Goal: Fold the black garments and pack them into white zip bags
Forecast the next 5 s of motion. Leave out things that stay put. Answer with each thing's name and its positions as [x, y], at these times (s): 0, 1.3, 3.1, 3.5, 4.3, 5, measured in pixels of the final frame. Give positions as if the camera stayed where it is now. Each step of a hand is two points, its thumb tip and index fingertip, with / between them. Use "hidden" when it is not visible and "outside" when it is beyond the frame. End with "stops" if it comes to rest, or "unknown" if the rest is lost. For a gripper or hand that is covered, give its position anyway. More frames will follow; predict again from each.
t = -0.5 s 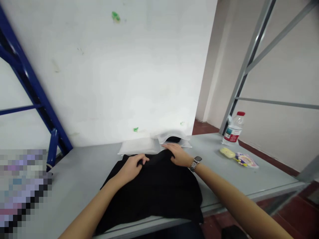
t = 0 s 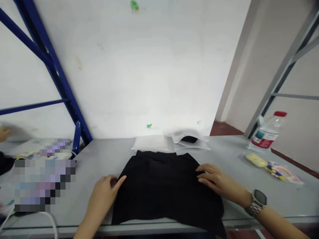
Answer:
black garment: [167, 186] [157, 168] [154, 176] [174, 163] [159, 163] [180, 140]
right hand: [201, 181]/[197, 181] [160, 136]/[159, 140] unknown

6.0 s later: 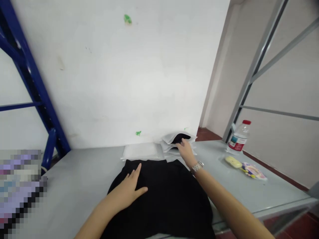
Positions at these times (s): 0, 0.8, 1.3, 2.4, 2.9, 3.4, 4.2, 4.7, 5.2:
black garment: [159, 198] [158, 199] [155, 186] [156, 196] [160, 191] [160, 198] [141, 199] [134, 200] [116, 204]
left hand: [144, 191]/[140, 168] [107, 211]/[110, 196] [121, 180]/[123, 174] [126, 167]/[126, 164] [124, 174]/[126, 175] [143, 212]/[147, 193] [162, 234]/[161, 236] [144, 224]/[137, 196] [104, 200]/[112, 191]
right hand: [176, 148]/[177, 141] [211, 230]/[195, 223] [186, 180]/[184, 181] [188, 176]/[184, 167] [198, 177]/[194, 178] [204, 210]/[199, 195] [122, 183]/[123, 159] [167, 190]/[149, 184] [118, 200]/[104, 188]

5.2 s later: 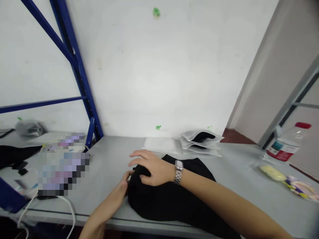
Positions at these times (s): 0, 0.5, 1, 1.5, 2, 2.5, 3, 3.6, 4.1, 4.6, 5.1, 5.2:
black garment: [140, 183] [132, 170] [183, 153] [171, 166] [178, 152] [177, 162] [181, 162] hidden hidden [169, 153] [172, 161] [173, 163]
white zip bag: [160, 145] [160, 145] [160, 144] [162, 145] [156, 168] [153, 154] [160, 152] [179, 154] [176, 162] [165, 151] [171, 160] [172, 162]
left hand: [131, 177]/[136, 171] [131, 169]/[129, 161] [157, 149]/[156, 148] [153, 144]/[154, 146] [170, 155]/[173, 154] [170, 156]/[171, 159] [175, 160]/[178, 164] [190, 179]/[193, 180] [177, 156]/[172, 148] [164, 145]/[163, 143] [175, 157]/[171, 150] [173, 152]/[171, 149]
right hand: [142, 179]/[131, 166] [152, 158]/[149, 158] [184, 151]/[183, 151] [175, 174]/[168, 157] [180, 150]/[176, 150] [174, 162]/[171, 156] [177, 164]/[173, 158] [185, 149]/[180, 152] [177, 157]/[179, 144] [192, 143]/[185, 150] [190, 145]/[179, 150] [187, 148]/[181, 149]

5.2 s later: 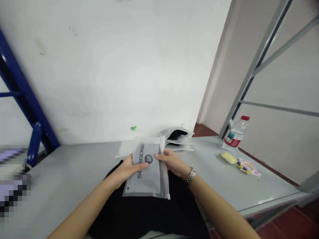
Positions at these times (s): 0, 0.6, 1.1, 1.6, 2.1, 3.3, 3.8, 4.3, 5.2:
black garment: [146, 169] [171, 125] [174, 131] stops
black garment: [150, 211] [150, 211] [150, 211] [148, 199] [148, 191] [158, 198] [149, 197] [141, 212] [161, 221]
white zip bag: [147, 167] [173, 126] [174, 131] stops
left hand: [145, 157]/[145, 153] [131, 151]/[131, 151] [121, 211]/[127, 183] unknown
right hand: [160, 150]/[155, 152] [179, 126]/[180, 126] [184, 160]/[183, 155] [198, 204]/[193, 204] [178, 166]/[177, 161] [186, 192]/[190, 189] [169, 188]/[164, 183] [152, 206]/[149, 187] [157, 207]/[158, 186]

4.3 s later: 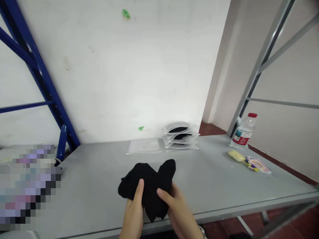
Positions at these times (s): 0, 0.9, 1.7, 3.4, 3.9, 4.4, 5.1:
black garment: [150, 187] [162, 194] [164, 197] hidden hidden [150, 200] [146, 202]
white zip bag: [145, 147] [145, 147] hidden [145, 192] [162, 192] [150, 198] [147, 197]
left hand: [141, 180]/[140, 176] [159, 187]/[158, 177] unknown
right hand: [159, 189]/[157, 176] [163, 191]/[164, 175] [169, 185]/[164, 174] unknown

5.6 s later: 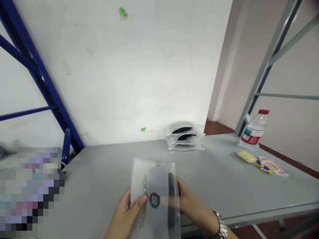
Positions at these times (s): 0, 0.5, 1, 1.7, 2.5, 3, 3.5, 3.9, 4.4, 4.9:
black garment: [163, 201] [191, 195] [191, 192] [168, 193] [165, 198] [163, 150] [162, 188] [164, 192] [170, 193] [160, 205]
white zip bag: [155, 199] [132, 165] [146, 148] stops
left hand: [146, 193]/[145, 184] [153, 174]/[153, 168] [166, 168]/[165, 161] [158, 204]/[154, 186] [138, 185]/[140, 185] [122, 163]/[134, 156] [116, 208]/[122, 203] [130, 181]/[127, 182] [133, 195]/[142, 193] [179, 215]/[165, 185]
right hand: [163, 200]/[159, 179] [191, 189]/[193, 186] [192, 188]/[194, 183] [187, 186]/[185, 184] [201, 181]/[198, 180] [217, 148]/[215, 147] [213, 196]/[211, 196] [199, 169]/[199, 168] [210, 177]/[203, 177] [194, 208]/[186, 185]

